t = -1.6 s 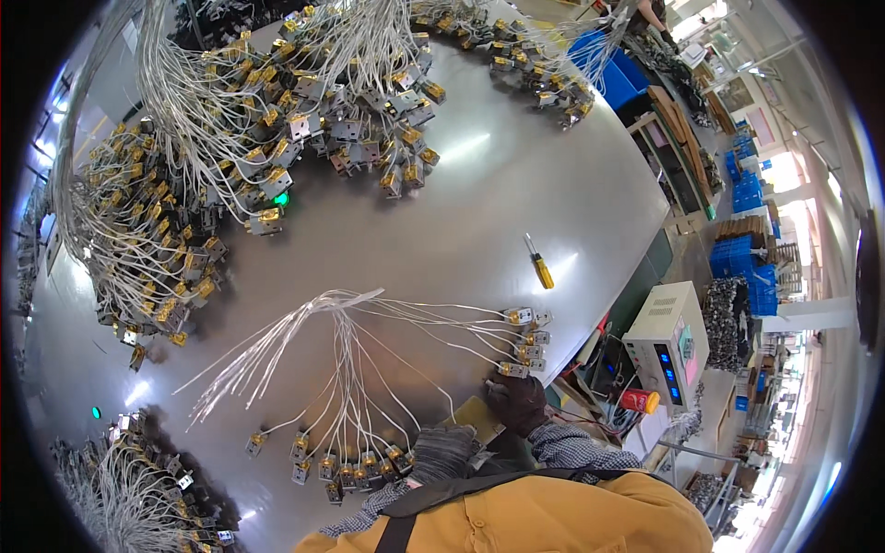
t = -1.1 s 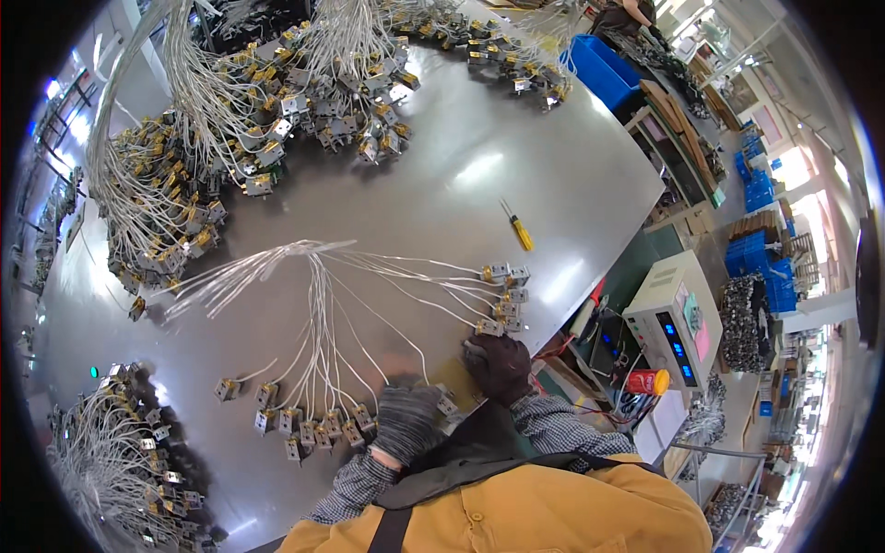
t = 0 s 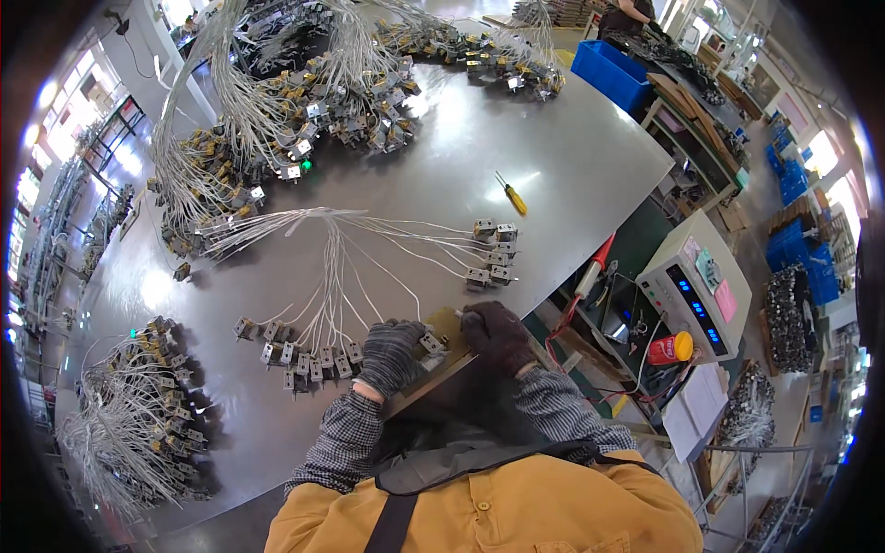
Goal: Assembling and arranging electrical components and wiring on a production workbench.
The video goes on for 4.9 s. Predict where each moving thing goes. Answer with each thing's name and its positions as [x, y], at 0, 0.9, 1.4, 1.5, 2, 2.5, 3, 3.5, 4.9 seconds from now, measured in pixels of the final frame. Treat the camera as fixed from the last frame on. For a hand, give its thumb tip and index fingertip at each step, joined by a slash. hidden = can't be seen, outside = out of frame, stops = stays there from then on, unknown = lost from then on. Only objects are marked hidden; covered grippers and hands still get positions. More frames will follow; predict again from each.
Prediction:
tied bundle of white wires with metal solenoids: [353, 270] [354, 271] [355, 271] [355, 271] [353, 271] [355, 270] [351, 270] [352, 289] [355, 291]
left hand: [436, 356]/[425, 331] [430, 353]/[422, 335] [432, 358]/[426, 334] [433, 360]/[425, 335] [438, 363]/[424, 336] [438, 360]/[427, 332] [395, 366]/[391, 338] [442, 371]/[429, 340] [440, 363]/[427, 342]
right hand: [469, 319]/[474, 308] [454, 371]/[452, 353] [446, 383]/[447, 362] [449, 384]/[447, 366] [449, 375]/[451, 364] [460, 366]/[446, 365] [436, 371]/[423, 368] [476, 322]/[473, 312] [452, 378]/[454, 363]

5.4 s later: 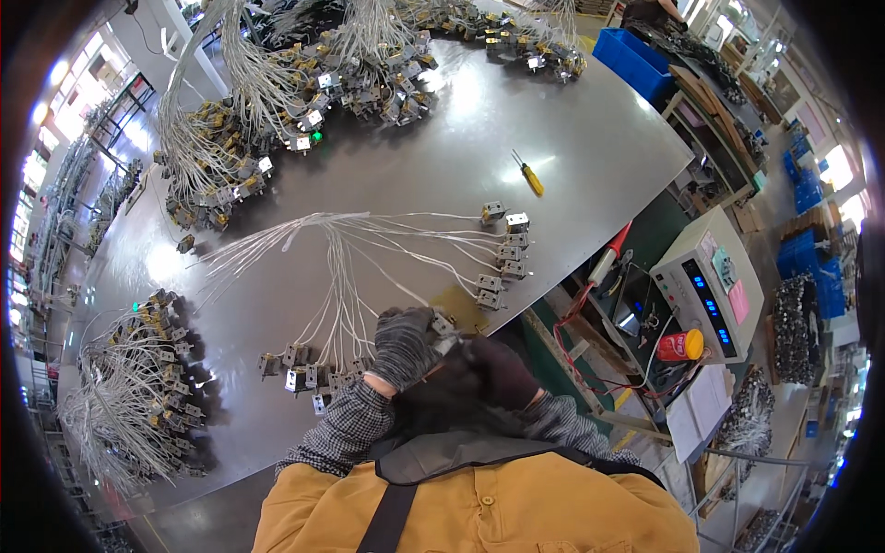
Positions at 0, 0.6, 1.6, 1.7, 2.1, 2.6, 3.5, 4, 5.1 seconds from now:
tied bundle of white wires with metal solenoids: [362, 267] [357, 261] [361, 265] [362, 264] [359, 261] [358, 263] [371, 259] [380, 253] [379, 256]
left hand: [449, 347]/[435, 315] [420, 358]/[416, 331] [450, 334]/[443, 307] [456, 334]/[445, 308] [457, 335]/[442, 308] [463, 340]/[445, 298] [458, 342]/[441, 305] [455, 326]/[445, 304] [455, 336]/[437, 297]
right hand: [459, 368]/[462, 345] [464, 328]/[454, 322] [469, 353]/[468, 340] [476, 348]/[477, 333] [473, 351]/[479, 332] [503, 329]/[477, 338] [484, 332]/[481, 323] [472, 346]/[470, 331] [472, 357]/[465, 338]

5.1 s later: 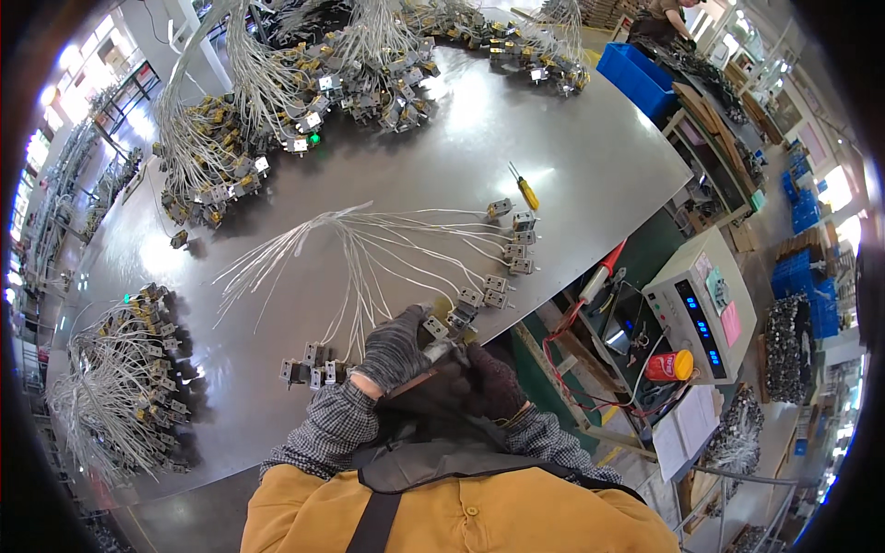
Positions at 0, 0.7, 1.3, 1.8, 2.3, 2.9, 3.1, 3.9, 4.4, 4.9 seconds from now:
tied bundle of white wires with metal solenoids: [371, 263] [370, 254] [372, 252] [369, 256] [364, 257] [374, 257] [368, 258] [375, 245] stops
left hand: [443, 347]/[426, 307] [437, 356]/[428, 328] [433, 342]/[424, 322] [441, 345]/[431, 324] [443, 348]/[429, 321] [442, 347]/[430, 324] [433, 345]/[421, 325] [433, 343]/[423, 321] [429, 339]/[423, 322] [391, 379]/[374, 340]
right hand: [459, 369]/[453, 349] [465, 317]/[458, 310] [459, 366]/[457, 345] [451, 372]/[452, 348] [457, 366]/[458, 354] [456, 362]/[463, 349] [462, 352]/[444, 360] [575, 335]/[569, 337] [443, 366]/[436, 350] [430, 358]/[429, 341]

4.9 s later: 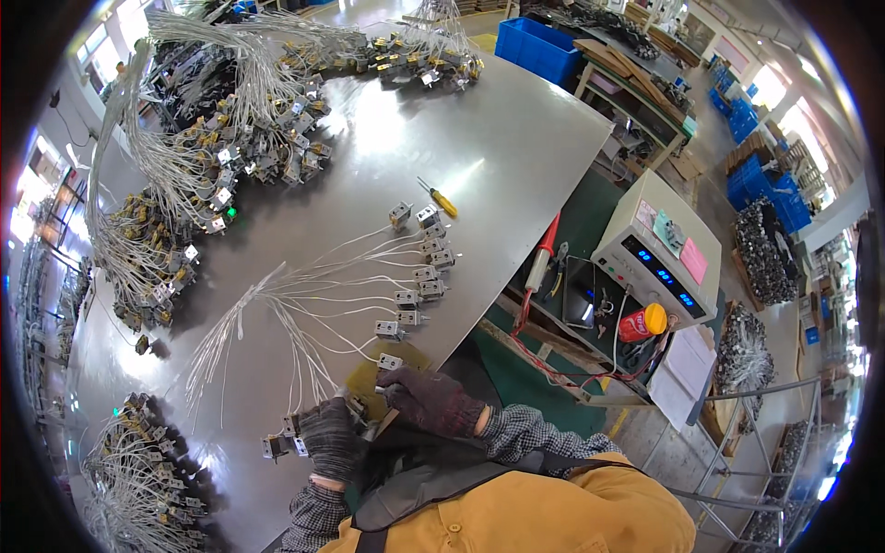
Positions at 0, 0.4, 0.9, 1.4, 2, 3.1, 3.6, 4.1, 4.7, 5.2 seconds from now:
left hand: [368, 425]/[338, 393] [381, 400]/[364, 378] [391, 390]/[377, 366] [395, 387]/[380, 365] [392, 390]/[381, 367] [401, 394]/[373, 359] [375, 423]/[358, 393] [401, 394]/[382, 373] [396, 392]/[379, 377] [402, 390]/[376, 370]
right hand: [391, 397]/[386, 381] [393, 374]/[387, 359] [409, 362]/[402, 343] [407, 393]/[403, 377] [407, 413]/[402, 387] [423, 390]/[400, 387] [398, 389]/[386, 386] [419, 390]/[418, 376] [422, 407]/[414, 388] [421, 401]/[419, 389]

